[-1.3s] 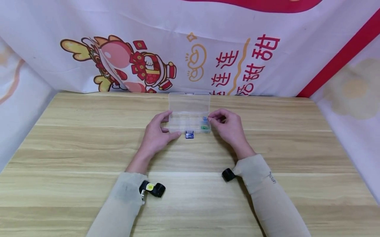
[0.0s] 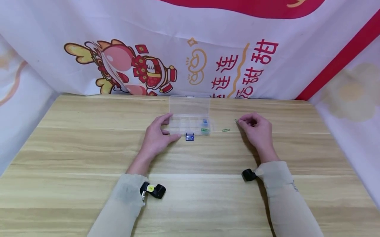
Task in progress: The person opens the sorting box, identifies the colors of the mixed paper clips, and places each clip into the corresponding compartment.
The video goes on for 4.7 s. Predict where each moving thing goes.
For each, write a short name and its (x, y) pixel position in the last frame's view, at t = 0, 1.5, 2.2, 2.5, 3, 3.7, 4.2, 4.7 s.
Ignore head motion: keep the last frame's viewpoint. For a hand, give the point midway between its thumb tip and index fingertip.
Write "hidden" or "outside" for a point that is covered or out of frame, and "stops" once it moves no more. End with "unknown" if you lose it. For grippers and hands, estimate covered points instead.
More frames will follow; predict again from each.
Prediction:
green paper clip: (236, 121) (233, 120) (220, 121) (210, 123) (206, 128) hidden hidden hidden
right hand: (237, 120) (235, 119) (220, 120) (212, 123) (207, 124) (226, 119) (229, 122) (227, 127)

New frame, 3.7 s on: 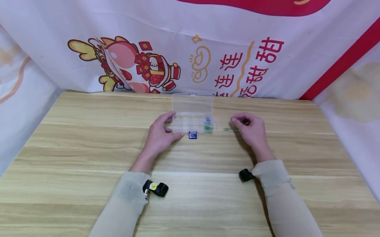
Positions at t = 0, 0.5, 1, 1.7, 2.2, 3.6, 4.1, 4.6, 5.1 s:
green paper clip: (227, 129) (227, 129) (227, 129) (227, 127) (228, 127) (213, 121) (210, 122) (209, 127) (209, 127)
right hand: (229, 118) (232, 121) (230, 126) (228, 127) (228, 126) (214, 122) (210, 122) stops

